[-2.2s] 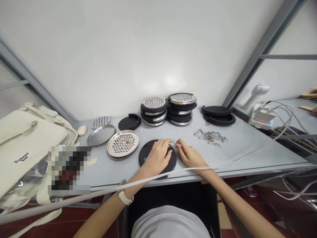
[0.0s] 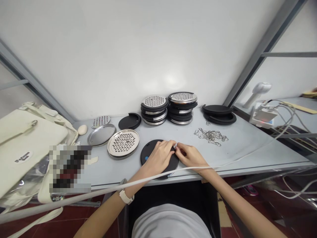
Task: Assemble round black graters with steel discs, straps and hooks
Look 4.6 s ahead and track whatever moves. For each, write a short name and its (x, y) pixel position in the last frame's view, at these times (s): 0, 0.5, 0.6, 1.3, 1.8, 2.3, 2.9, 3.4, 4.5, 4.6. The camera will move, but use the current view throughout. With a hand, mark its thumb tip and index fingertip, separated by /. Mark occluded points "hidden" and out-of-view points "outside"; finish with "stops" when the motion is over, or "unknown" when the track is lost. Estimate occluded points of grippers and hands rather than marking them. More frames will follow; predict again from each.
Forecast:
left hand: (173, 151)/(179, 147) (173, 151)/(179, 148) (173, 151)/(179, 148) (171, 150)/(175, 143) (174, 152)/(176, 145) (173, 151)/(178, 145) (173, 151)/(179, 147) (174, 151)/(179, 147) (170, 149)/(178, 146) (167, 148)/(177, 144)

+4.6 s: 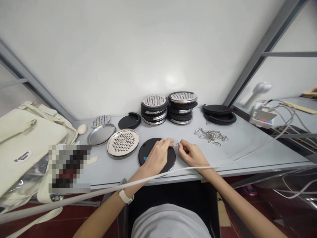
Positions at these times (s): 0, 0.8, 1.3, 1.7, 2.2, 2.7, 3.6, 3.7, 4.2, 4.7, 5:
left hand: (167, 148)/(177, 144) (172, 152)/(176, 144) (169, 178)/(171, 158) stops
right hand: (179, 146)/(183, 152) (176, 147)/(177, 153) (175, 149)/(180, 158) (174, 148)/(180, 159) (175, 148)/(182, 159) stops

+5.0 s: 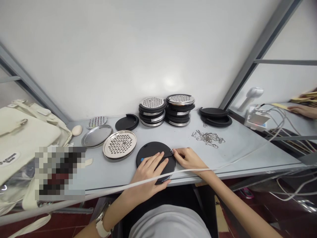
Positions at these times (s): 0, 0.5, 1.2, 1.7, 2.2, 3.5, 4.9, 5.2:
right hand: (173, 151)/(181, 161) (173, 151)/(176, 157) stops

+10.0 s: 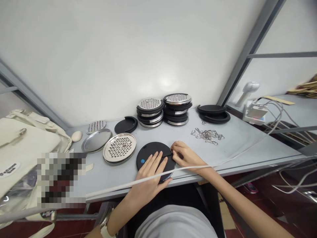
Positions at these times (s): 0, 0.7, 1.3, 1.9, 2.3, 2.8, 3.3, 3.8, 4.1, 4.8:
right hand: (174, 153)/(178, 158) (173, 150)/(174, 153) (173, 150)/(176, 156) (172, 149)/(174, 155) (172, 150)/(174, 156) (173, 151)/(176, 158) (173, 153)/(178, 159) (174, 154)/(180, 160) (173, 154)/(180, 160) (173, 151)/(176, 158)

